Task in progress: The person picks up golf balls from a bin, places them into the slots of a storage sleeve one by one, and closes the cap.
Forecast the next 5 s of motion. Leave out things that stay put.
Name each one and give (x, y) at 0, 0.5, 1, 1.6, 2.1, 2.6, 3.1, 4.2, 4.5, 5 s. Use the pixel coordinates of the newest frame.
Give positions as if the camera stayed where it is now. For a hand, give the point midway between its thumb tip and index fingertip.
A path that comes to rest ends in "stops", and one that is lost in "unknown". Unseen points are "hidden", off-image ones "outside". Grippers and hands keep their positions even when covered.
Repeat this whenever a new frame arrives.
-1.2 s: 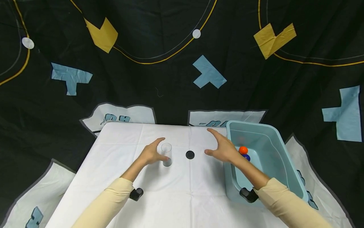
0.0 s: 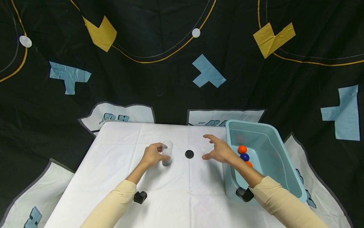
right hand: (204, 146) (213, 135) (230, 131) (245, 140) (250, 148) (251, 155) (252, 160) (247, 163) stops

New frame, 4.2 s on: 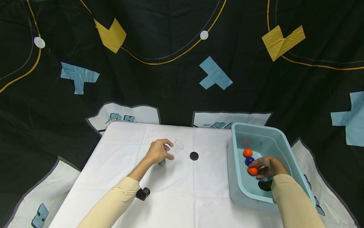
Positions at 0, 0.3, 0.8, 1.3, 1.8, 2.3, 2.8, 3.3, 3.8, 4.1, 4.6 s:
clear plastic ball sleeve: (171, 152) (170, 153) (169, 153) (170, 152) (172, 152) (176, 152) (182, 153) (187, 154) stops
orange golf ball: (253, 170) (252, 171) (254, 169) (258, 164) (250, 148) (231, 137) (213, 139) (203, 145) (201, 148) stops
left hand: (174, 152) (174, 153) (173, 153) (174, 152) (176, 152) (180, 152) (186, 153) (191, 155) stops
right hand: (253, 166) (253, 167) (254, 165) (256, 161) (248, 145) (230, 134) (213, 137) (202, 142) (200, 145) stops

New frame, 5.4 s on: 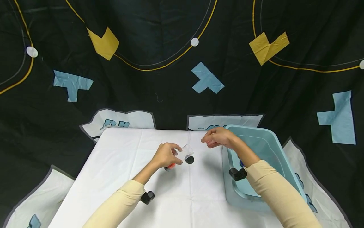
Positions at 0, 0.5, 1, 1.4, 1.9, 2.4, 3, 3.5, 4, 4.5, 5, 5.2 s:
blue golf ball: (242, 163) (242, 163) (242, 163) (242, 163) (242, 163) (242, 163) (243, 162) (245, 160) (243, 145) (230, 135) (207, 141) (201, 144)
right hand: (203, 141) (229, 136) (244, 145) (249, 152) (250, 157) (248, 158) (247, 160) (248, 158) (243, 142) (229, 133) (207, 139) (200, 142)

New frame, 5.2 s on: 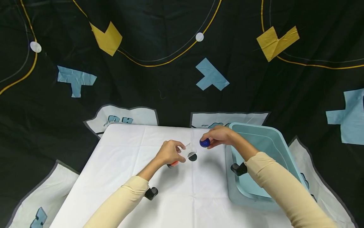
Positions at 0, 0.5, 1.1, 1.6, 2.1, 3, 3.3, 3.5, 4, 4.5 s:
blue golf ball: (205, 142) (198, 144) (195, 148) (181, 155) (180, 155) (179, 154) (178, 155) (177, 154) stops
right hand: (204, 140) (197, 142) (194, 146) (194, 146) (206, 134) (248, 136) (253, 144) unknown

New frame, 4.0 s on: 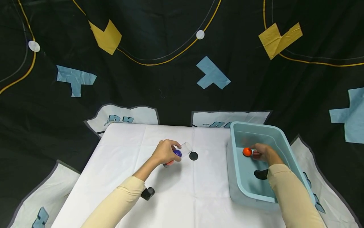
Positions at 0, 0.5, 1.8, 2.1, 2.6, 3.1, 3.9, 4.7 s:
clear plastic ball sleeve: (177, 155) (176, 153) (176, 154) (178, 154) (181, 154) (183, 154) (185, 155) (174, 155)
orange golf ball: (169, 162) (168, 161) (169, 162) (171, 162) (173, 162) (175, 162) (177, 163) (167, 162)
blue golf ball: (177, 154) (176, 153) (176, 153) (178, 153) (181, 154) (183, 153) (185, 154) (174, 154)
orange golf ball: (247, 152) (247, 152) (248, 135) (242, 129) (221, 132) (206, 143) (199, 149) (182, 150)
left hand: (182, 155) (180, 153) (181, 154) (183, 154) (186, 154) (188, 154) (191, 155) (179, 155)
right hand: (254, 150) (250, 150) (249, 132) (243, 125) (220, 129) (204, 140) (198, 148) (197, 144)

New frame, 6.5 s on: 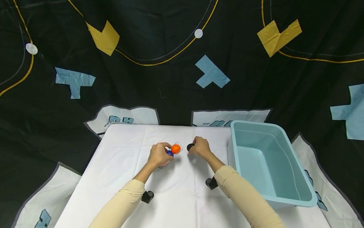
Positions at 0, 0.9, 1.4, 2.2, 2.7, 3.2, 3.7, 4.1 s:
clear plastic ball sleeve: (169, 155) (177, 156) (179, 156) (180, 157) (181, 158) (185, 160) stops
blue golf ball: (169, 154) (177, 156) (179, 156) (180, 156) (181, 157) (185, 160) stops
orange golf ball: (176, 149) (183, 151) (186, 152) (187, 152) (188, 153) (190, 155) stops
left hand: (174, 154) (181, 156) (184, 156) (185, 157) (186, 158) (190, 160) stops

